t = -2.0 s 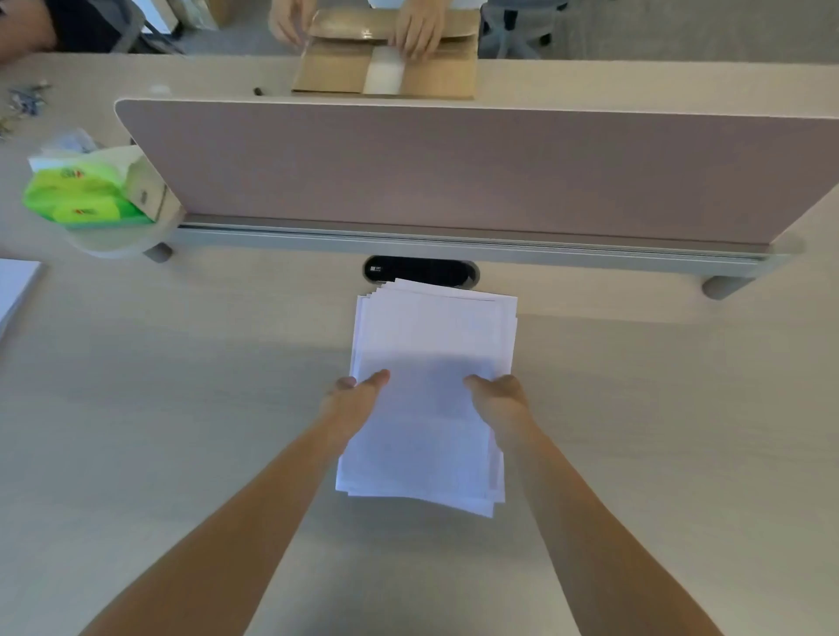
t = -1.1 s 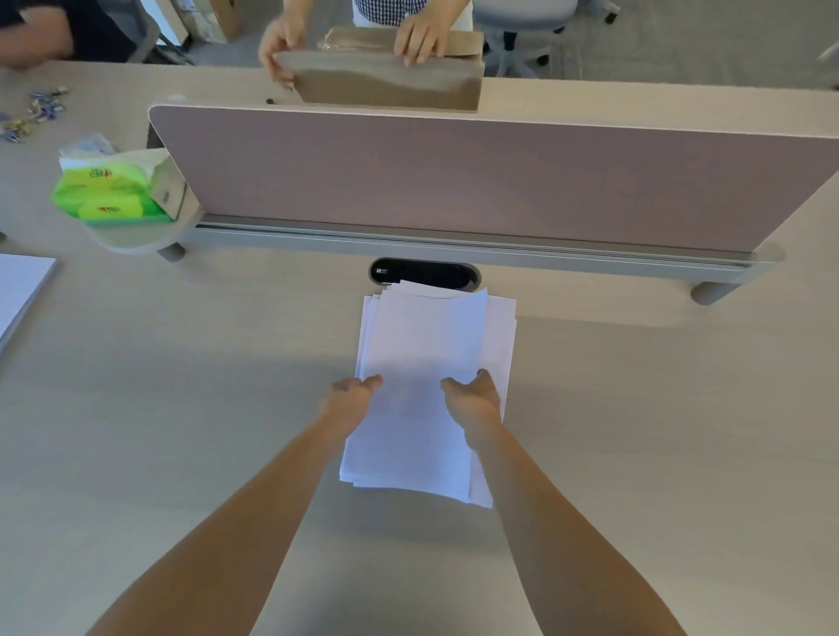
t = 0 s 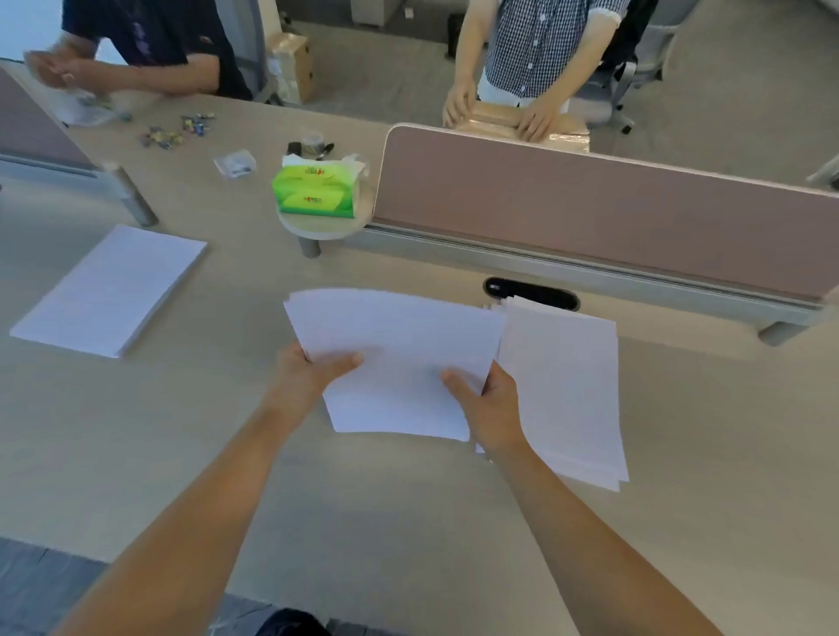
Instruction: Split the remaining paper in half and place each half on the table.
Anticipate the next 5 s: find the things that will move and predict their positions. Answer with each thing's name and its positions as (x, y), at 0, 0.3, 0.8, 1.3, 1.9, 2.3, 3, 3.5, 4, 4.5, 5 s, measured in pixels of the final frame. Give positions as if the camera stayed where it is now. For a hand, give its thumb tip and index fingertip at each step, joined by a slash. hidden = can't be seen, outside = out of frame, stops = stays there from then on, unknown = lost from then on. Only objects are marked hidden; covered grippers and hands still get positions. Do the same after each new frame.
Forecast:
white paper stack: (397, 365) (378, 379) (346, 389) (356, 361) (331, 338) (284, 363) (273, 325) (266, 321) (254, 322) (254, 319) (248, 318)
left hand: (362, 359)/(357, 343) (323, 372)/(323, 383) (283, 368)/(283, 376) (311, 362)/(299, 361) (292, 306)/(287, 323) (251, 326)/(242, 342) (232, 279)/(215, 292) (223, 286)/(205, 289) (212, 274)/(199, 288) (187, 307)/(183, 339) (174, 325)/(168, 358)
right hand: (444, 371)/(446, 360) (399, 388)/(405, 375) (361, 386)/(365, 387) (368, 364)/(371, 350) (348, 308)/(358, 314) (312, 320)/(318, 327) (291, 298)/(305, 310) (277, 306)/(285, 314) (267, 300)/(283, 318) (269, 321)/(271, 324) (259, 344)/(259, 346)

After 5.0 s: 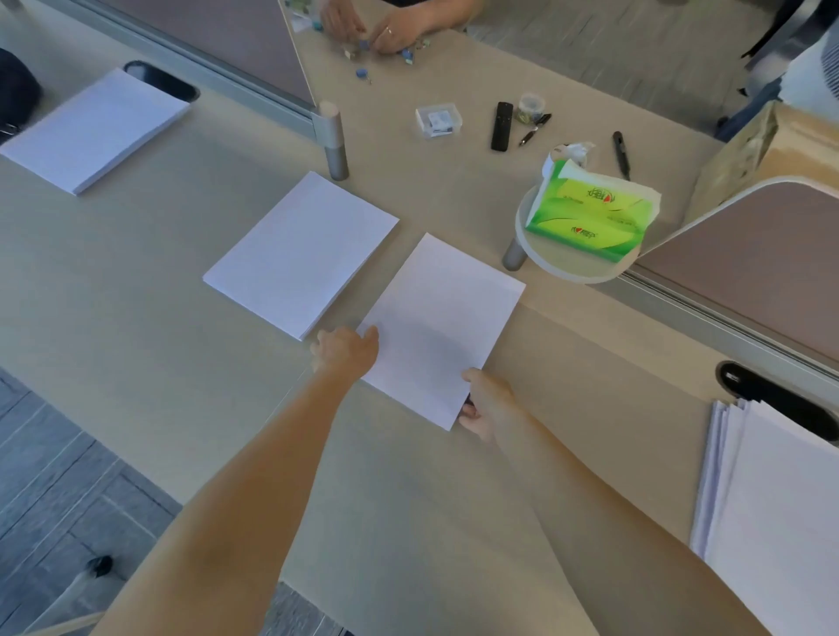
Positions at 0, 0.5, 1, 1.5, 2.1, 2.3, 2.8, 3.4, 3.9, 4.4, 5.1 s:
white paper stack: hidden hidden hidden (825, 568) (831, 569) outside outside (780, 578) (834, 612) (638, 490) (821, 477)
white paper stack: (773, 511) (773, 511) (689, 497) hidden hidden hidden outside outside (767, 480) (590, 400) (538, 412)
left hand: (369, 326)/(348, 352) (552, 386)/(524, 380) (792, 526)/(757, 542) (802, 543)/(730, 532) (775, 529)/(757, 540) (792, 526)/(732, 511) (822, 525)/(806, 512) (748, 540)/(736, 529) (823, 546)/(763, 517) (618, 437)/(582, 439) (764, 440)/(742, 435)
right hand: (458, 380)/(453, 378) (704, 459)/(704, 468) outside outside outside outside outside outside outside (695, 466)/(685, 470) outside

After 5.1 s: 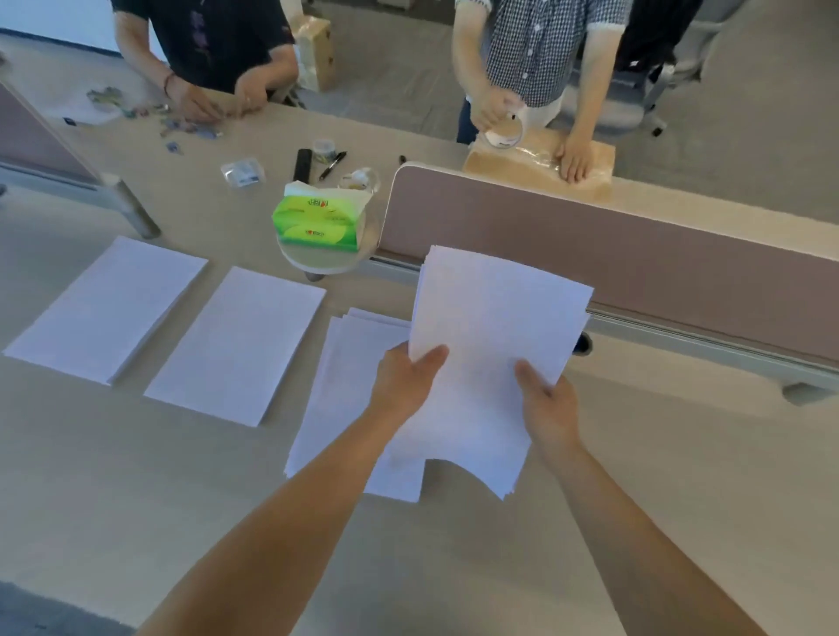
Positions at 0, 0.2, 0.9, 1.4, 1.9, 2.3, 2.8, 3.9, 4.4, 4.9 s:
white paper stack: (485, 365) (557, 390) (582, 424) (589, 420) (593, 421) (583, 422) (580, 413) (583, 405) (551, 429) (534, 428)
left hand: (442, 349)/(440, 352) (509, 401)/(503, 387) (572, 419)/(566, 402) (574, 406)/(572, 391) (579, 421)/(560, 396) (545, 432)/(543, 410) (534, 425)/(529, 410) (533, 404)/(503, 415) (508, 409)/(496, 413) (508, 410)/(480, 413)
right hand: (520, 363)/(511, 364) (597, 402)/(605, 398) (632, 444)/(634, 431) (654, 428)/(651, 416) (657, 434)/(662, 415) (641, 455)/(646, 439) (644, 456)/(651, 431) (667, 426)/(682, 453) (615, 424)/(629, 438) (597, 421)/(613, 433)

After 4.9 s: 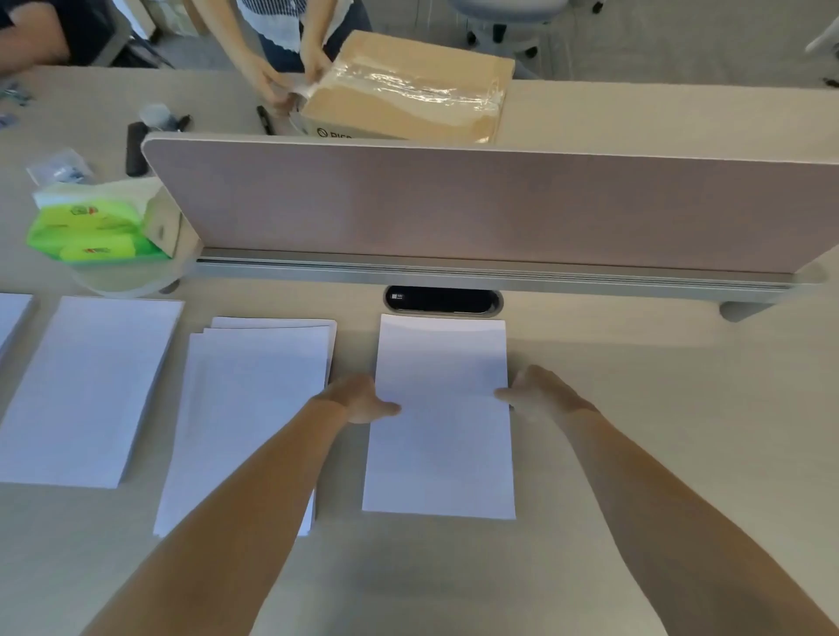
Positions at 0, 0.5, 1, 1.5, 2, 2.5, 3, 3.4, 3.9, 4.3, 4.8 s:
white paper stack: hidden hidden hidden hidden hidden (227, 435) (204, 421) (210, 421) (243, 444) (236, 439) (202, 436)
white paper stack: (245, 414) (245, 414) (245, 414) (245, 414) (254, 427) (263, 431) stops
left hand: (399, 407)/(374, 413) (395, 452)/(380, 432) (378, 472)/(369, 487) (293, 451)/(285, 432) (181, 460)/(168, 451) (184, 457)/(169, 440) (143, 430)/(146, 429) (152, 429)/(169, 432) (210, 445)/(206, 459) (189, 448)/(178, 431) (157, 450)/(151, 447)
right hand: (501, 396)/(520, 406) (491, 460)/(491, 454) (497, 485)/(495, 481) (440, 440)/(457, 425) (286, 436)/(292, 452) (255, 423)/(262, 427) (232, 419)/(234, 405) (254, 419)/(250, 404) (266, 453)/(267, 437) (269, 432)/(309, 405) (278, 428)/(259, 421)

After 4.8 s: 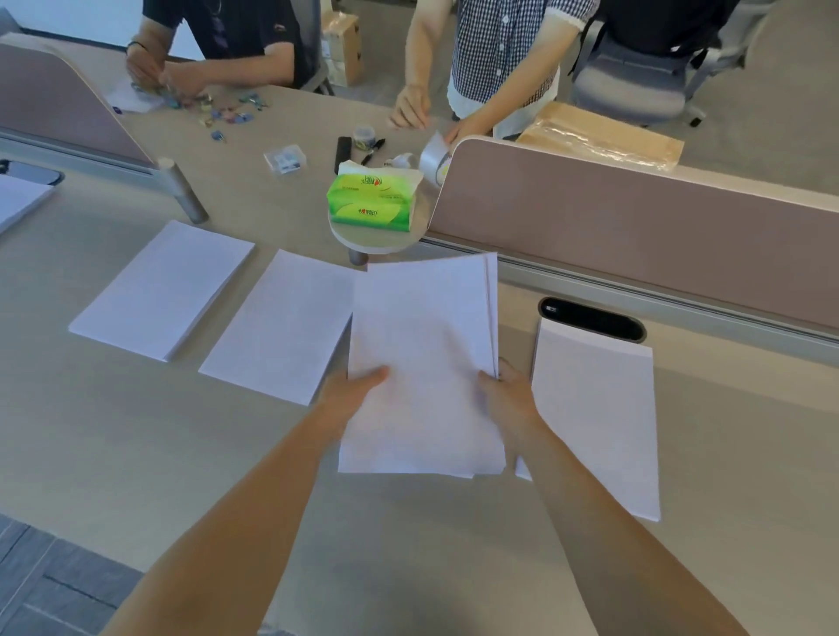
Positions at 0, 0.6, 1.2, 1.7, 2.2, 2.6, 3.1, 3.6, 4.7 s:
white paper stack: (423, 367) (622, 348) outside outside outside outside outside outside outside
left hand: (389, 369)/(384, 365) (573, 375)/(558, 374) outside outside outside outside outside outside (417, 389)/(396, 386)
right hand: (482, 378)/(470, 367) (679, 401)/(672, 394) outside outside outside outside outside outside (506, 401)/(519, 417)

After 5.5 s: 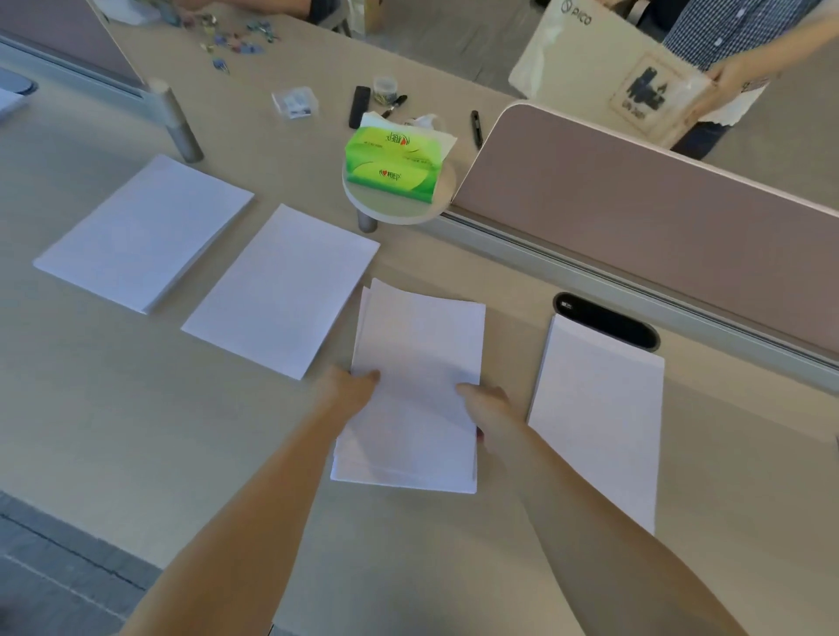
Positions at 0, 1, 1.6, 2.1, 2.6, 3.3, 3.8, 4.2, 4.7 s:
white paper stack: (414, 389) (697, 568) (727, 622) (735, 626) (789, 631) outside (740, 630) (733, 623) outside
left hand: (378, 372)/(365, 379) (696, 576)/(670, 547) (737, 630)/(692, 607) (737, 615)/(675, 592) (706, 610)/(678, 606) (715, 626)/outside (720, 627)/outside (710, 620)/outside (708, 618)/outside
right hand: (458, 383)/(464, 395) (806, 601)/(785, 601) outside outside outside outside outside outside outside

